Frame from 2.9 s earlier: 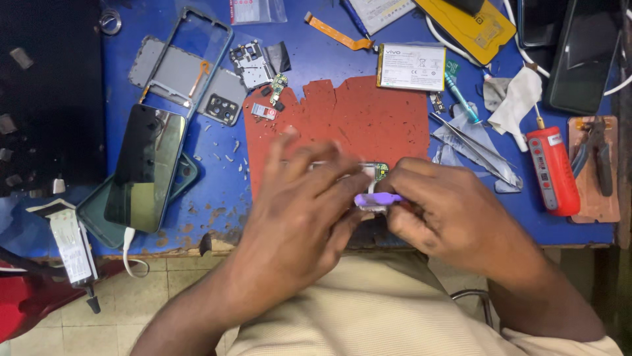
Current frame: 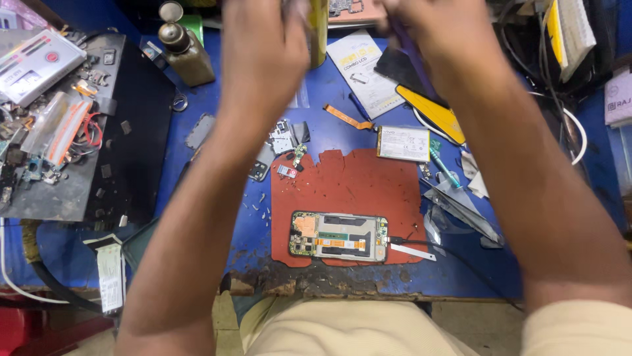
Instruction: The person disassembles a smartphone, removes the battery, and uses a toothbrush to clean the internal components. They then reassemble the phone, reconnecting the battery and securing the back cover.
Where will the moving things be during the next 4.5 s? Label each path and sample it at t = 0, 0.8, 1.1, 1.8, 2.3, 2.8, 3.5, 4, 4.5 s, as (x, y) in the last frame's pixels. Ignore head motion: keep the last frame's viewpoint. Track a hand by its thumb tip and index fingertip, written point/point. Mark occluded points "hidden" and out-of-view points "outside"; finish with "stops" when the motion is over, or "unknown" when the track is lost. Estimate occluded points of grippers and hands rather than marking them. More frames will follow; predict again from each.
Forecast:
purple toothbrush: (413, 57) (411, 200) (412, 205) (414, 200) (409, 194) (412, 202) (410, 201) (413, 205) (414, 206)
left hand: (309, 33)/(304, 30) (371, 197)/(379, 193) (372, 198)/(378, 196) (374, 196)/(382, 194) (375, 193)/(382, 190) (375, 195)/(382, 194) (378, 200)/(385, 198) (377, 200)/(384, 198) (372, 199)/(379, 196)
right hand: (384, 12)/(382, 11) (402, 205)/(391, 186) (400, 208)/(388, 187) (398, 201)/(389, 182) (398, 201)/(387, 181) (399, 202)/(390, 182) (395, 202)/(390, 183) (399, 203)/(391, 185) (398, 209)/(389, 188)

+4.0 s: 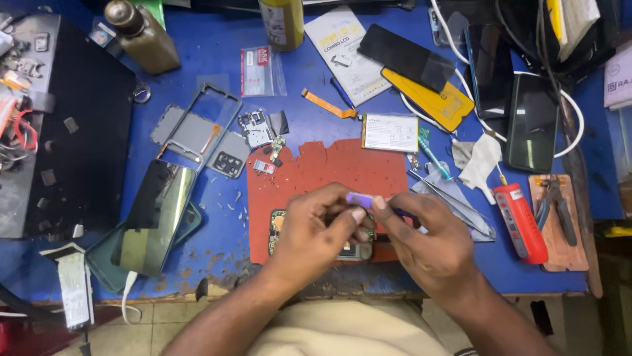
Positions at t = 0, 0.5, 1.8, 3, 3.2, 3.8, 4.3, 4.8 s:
purple toothbrush: (397, 212) (398, 213) (415, 199) (413, 203) stops
orange flex ribbon cable: hidden hidden (329, 211) (322, 234) (308, 220) (306, 233) (308, 237) (309, 237)
left hand: (358, 209)/(366, 206) (353, 208)/(361, 205) (331, 187)/(337, 173) (306, 221)/(303, 195) (290, 215)/(282, 191) (285, 268)/(281, 244) (300, 275)/(295, 245) (300, 273)/(295, 244)
right hand: (381, 213)/(372, 196) (381, 218)/(370, 200) (409, 201)/(404, 196) (338, 249)/(339, 230) (326, 234)/(321, 224) (324, 241)/(318, 231) (324, 245)/(315, 232) (324, 247)/(315, 232)

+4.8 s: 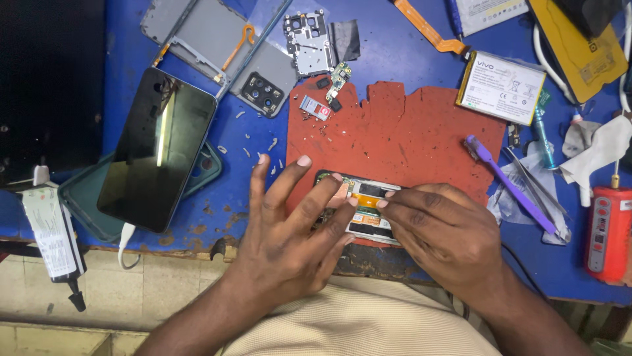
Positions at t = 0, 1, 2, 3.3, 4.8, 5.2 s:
orange flex ribbon cable: (369, 201) (422, 205) (424, 202) (395, 203) (388, 203) (392, 207)
left hand: (346, 239)/(348, 206) (400, 229)/(421, 209) (400, 228)/(415, 208) (352, 243)/(369, 195) (370, 248)/(379, 213) (378, 253)/(380, 211)
right hand: (388, 219)/(383, 202) (461, 214)/(488, 191) (441, 236)/(439, 209) (440, 237)/(432, 209) (397, 250)/(398, 216) (396, 250)/(398, 214)

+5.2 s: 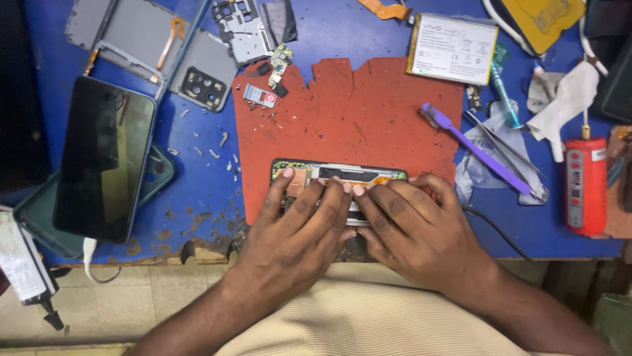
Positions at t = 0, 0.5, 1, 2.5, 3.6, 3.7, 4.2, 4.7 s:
left hand: (345, 233)/(342, 191) (357, 235)/(363, 185) (367, 232)/(378, 178) (367, 232)/(380, 179) (365, 231)/(382, 179) (365, 231)/(381, 180) (365, 231)/(379, 178) (341, 228)/(358, 185)
right hand: (365, 228)/(361, 192) (405, 215)/(411, 194) (378, 229)/(391, 177) (379, 231)/(392, 179) (384, 234)/(398, 180) (380, 237)/(393, 181) (380, 232)/(389, 181) (455, 95)/(472, 15)

